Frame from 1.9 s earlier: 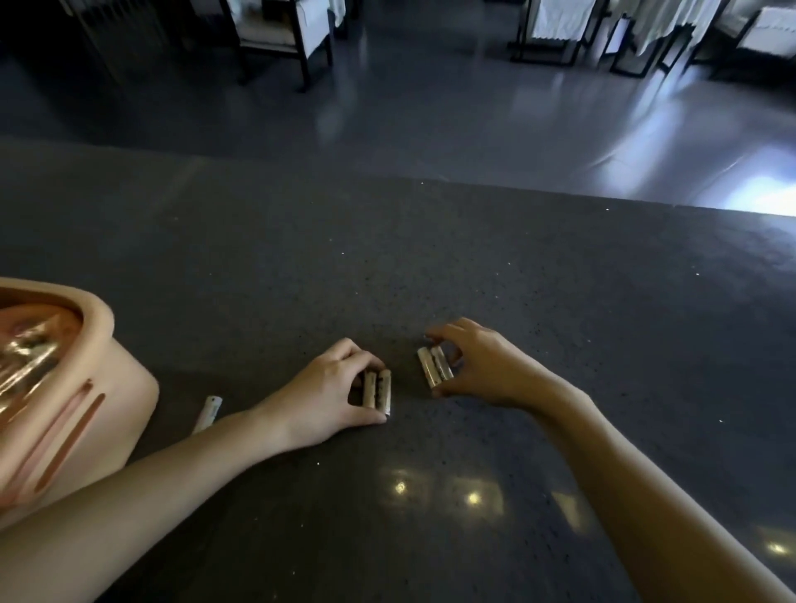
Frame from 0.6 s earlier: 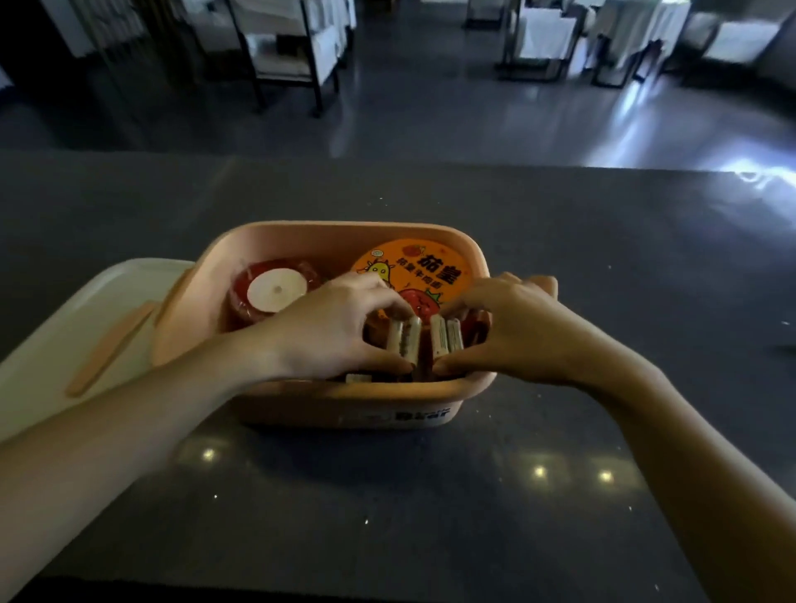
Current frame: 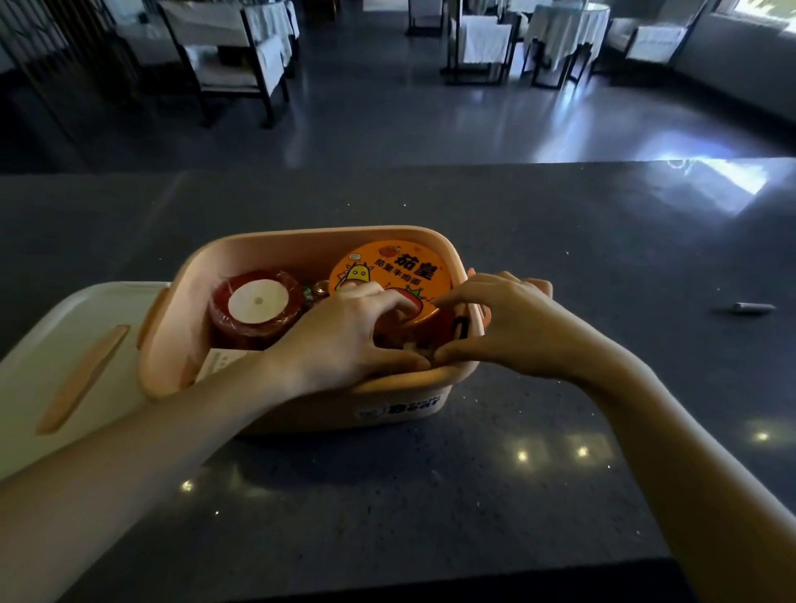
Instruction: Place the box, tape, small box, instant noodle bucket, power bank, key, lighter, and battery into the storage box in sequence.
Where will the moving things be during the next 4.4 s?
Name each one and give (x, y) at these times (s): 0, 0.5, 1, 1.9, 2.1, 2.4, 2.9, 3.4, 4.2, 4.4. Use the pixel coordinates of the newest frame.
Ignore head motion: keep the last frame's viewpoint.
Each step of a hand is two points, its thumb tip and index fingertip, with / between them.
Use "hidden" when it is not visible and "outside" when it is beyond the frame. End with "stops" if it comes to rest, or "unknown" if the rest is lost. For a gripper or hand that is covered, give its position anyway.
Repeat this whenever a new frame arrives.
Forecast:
single white battery: (466, 320) (466, 320) (466, 320) (473, 315) (483, 320) (557, 348) (625, 372) (597, 280) (394, 340) hidden
single white battery: (752, 307) (752, 307) (784, 303) (636, 277) (639, 273) (639, 270) (673, 284) (671, 269) (443, 331) hidden
left hand: (429, 357)/(425, 304) (550, 307)/(534, 268) (693, 287)/(666, 261) (485, 330)/(463, 294) (487, 326)/(475, 299) (559, 362)/(534, 311) (636, 397)/(631, 352) (604, 314)/(588, 255) (410, 363)/(409, 315) (410, 359)/(407, 311)
right hand: (429, 347)/(423, 298) (578, 326)/(573, 286) (754, 301)/(773, 292) (617, 296)/(605, 257) (620, 292)/(607, 252) (618, 289)/(605, 244) (652, 298)/(645, 257) (647, 292)/(629, 237) (431, 351)/(417, 306) (435, 346)/(421, 298)

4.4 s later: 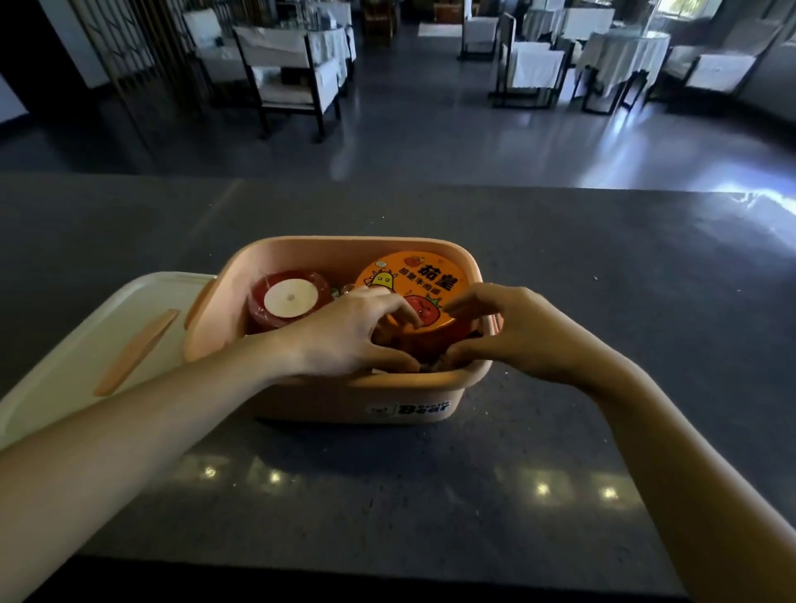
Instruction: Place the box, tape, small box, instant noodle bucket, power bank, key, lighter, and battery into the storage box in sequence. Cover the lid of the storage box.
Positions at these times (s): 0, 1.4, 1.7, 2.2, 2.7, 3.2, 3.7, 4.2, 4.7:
white lid with orange handle: (124, 354) (121, 360) (114, 361) (103, 337) (76, 312) (154, 213) (352, 305) stops
left hand: (421, 361)/(424, 317) outside/(79, 367) (30, 323)/(89, 301) (7, 305)/(33, 309) outside outside/(21, 233) (199, 265)/(213, 317) (235, 281)/(206, 315) (253, 299)/(216, 295)
right hand: (446, 352)/(437, 306) (93, 397)/(142, 335) (89, 378)/(164, 320) (109, 326)/(176, 273) (97, 301)/(172, 262) (167, 147)/(286, 126) (423, 241)/(486, 226) (413, 255)/(469, 240) (407, 269)/(466, 249)

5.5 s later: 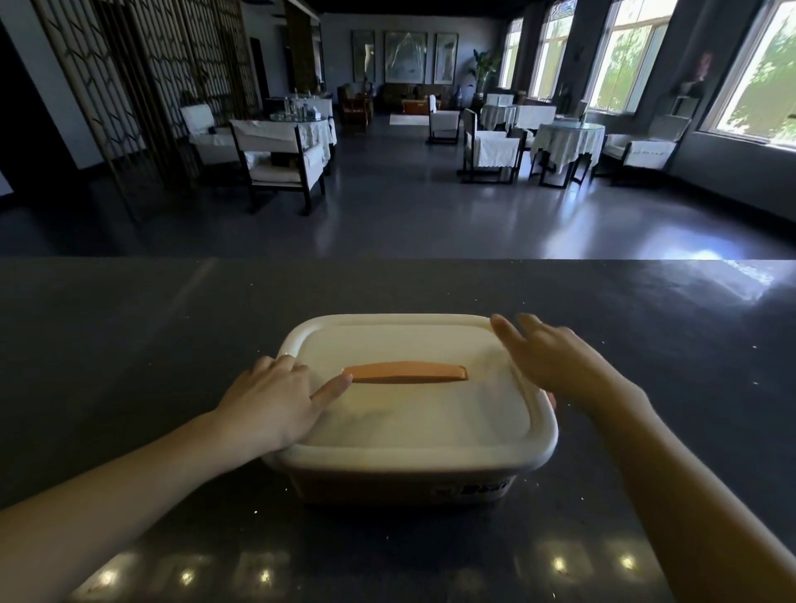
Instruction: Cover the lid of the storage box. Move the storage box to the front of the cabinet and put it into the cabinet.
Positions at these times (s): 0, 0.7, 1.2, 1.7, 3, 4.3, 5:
white lid with orange handle: (409, 388) (405, 387) (405, 387) (405, 387) (407, 388) (567, 373) hidden
orange storage box: (405, 485) (405, 485) (405, 485) (405, 485) (405, 489) (530, 481) outside
left hand: (350, 377)/(317, 380) (307, 359)/(267, 349) (285, 369)/(282, 370) (289, 362)/(288, 374) (353, 381)/(309, 330) (506, 339)/(472, 278) unknown
right hand: (501, 319)/(506, 312) (488, 357)/(525, 340) (522, 358)/(525, 380) (521, 358)/(530, 374) (473, 368)/(512, 328) (672, 378)/(733, 343) unknown

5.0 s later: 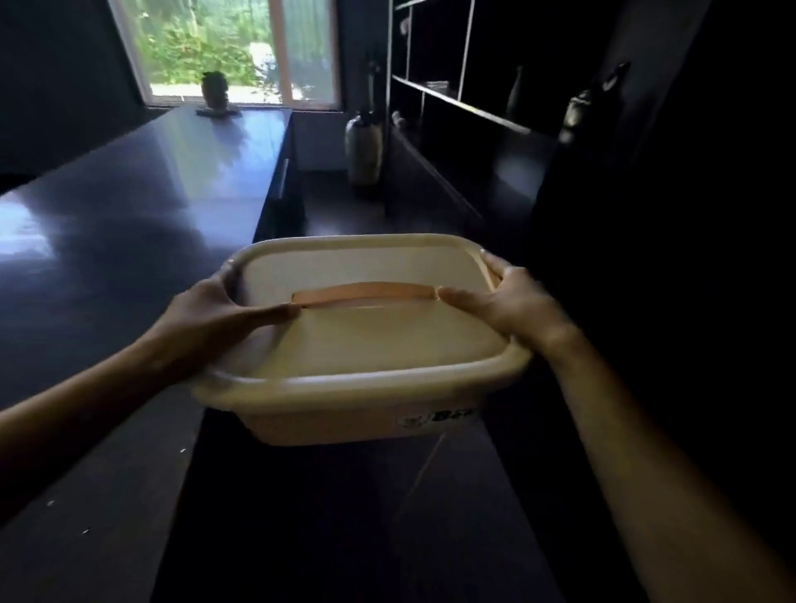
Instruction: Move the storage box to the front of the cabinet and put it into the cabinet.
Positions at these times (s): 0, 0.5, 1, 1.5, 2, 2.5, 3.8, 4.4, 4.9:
white lid with orange handle: (366, 316) (569, 295) (602, 274) (633, 302) (666, 298) (679, 309) (679, 287) stops
orange storage box: (363, 420) (533, 380) (553, 339) (578, 353) (614, 340) (632, 346) (639, 317) stops
right hand: (437, 285)/(476, 243) (646, 289)/(707, 272) (661, 277)/(736, 283) (684, 308)/(761, 328) (710, 308)/(765, 316) (727, 322)/(773, 329) (654, 311)/(722, 316) (616, 333)/(673, 347) (585, 376)/(625, 381)

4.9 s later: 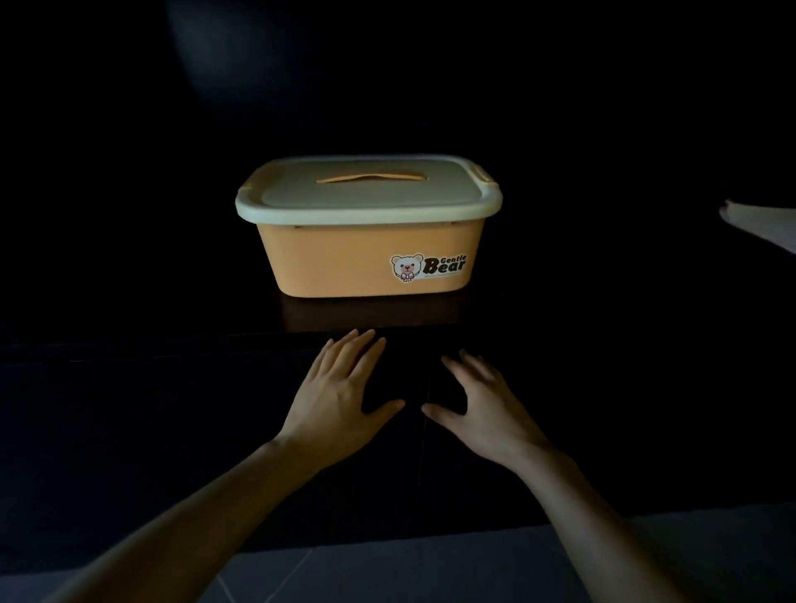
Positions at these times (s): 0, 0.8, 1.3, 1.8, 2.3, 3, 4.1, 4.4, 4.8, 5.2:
left hand: (407, 396)/(384, 324) (396, 379)/(354, 318) (395, 378)/(355, 318) (370, 382)/(346, 321) (295, 373)/(268, 316) (352, 377)/(324, 316) (342, 368)/(338, 322) (240, 373)/(236, 322) (85, 389)/(102, 327) (44, 401)/(71, 338)
right hand: (421, 396)/(444, 345) (419, 362)/(450, 341) (427, 365)/(447, 336) (411, 377)/(427, 340) (343, 384)/(350, 340) (441, 361)/(471, 331) (392, 376)/(420, 339) (326, 383)/(358, 352) (201, 406)/(220, 340) (138, 408)/(183, 351)

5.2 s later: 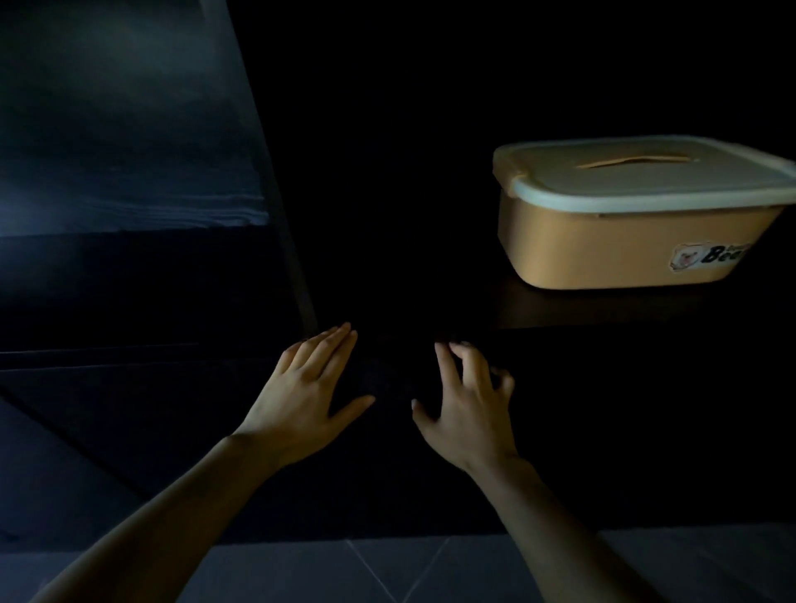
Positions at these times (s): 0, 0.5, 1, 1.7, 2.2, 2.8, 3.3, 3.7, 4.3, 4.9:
white lid with orange handle: (641, 172) (641, 172) (641, 172) (641, 172) (641, 172) (641, 172) (650, 174) (637, 185) (626, 213) (557, 345)
orange storage box: (632, 245) (632, 245) (632, 245) (632, 245) (632, 245) (632, 245) (638, 278) (638, 288) (626, 322) (538, 526)
black cabinet door: (479, 441) (509, 455) (571, 512) outside (725, 426) stops
left hand: (375, 394)/(354, 331) (371, 381)/(356, 322) (429, 375)/(411, 302) (628, 381)/(564, 308) (596, 293)/(557, 223) (580, 185)/(525, 124) (572, 213)/(535, 135) (572, 215)/(509, 129) (557, 241)/(472, 179) (447, 391)/(391, 257)
right hand: (413, 401)/(438, 345) (418, 416)/(448, 402) (512, 494)/(548, 548) outside outside (727, 160)/(785, 114) (705, 203)/(772, 148) (703, 187)/(764, 132) (695, 201)/(771, 152) (658, 359)/(735, 291)

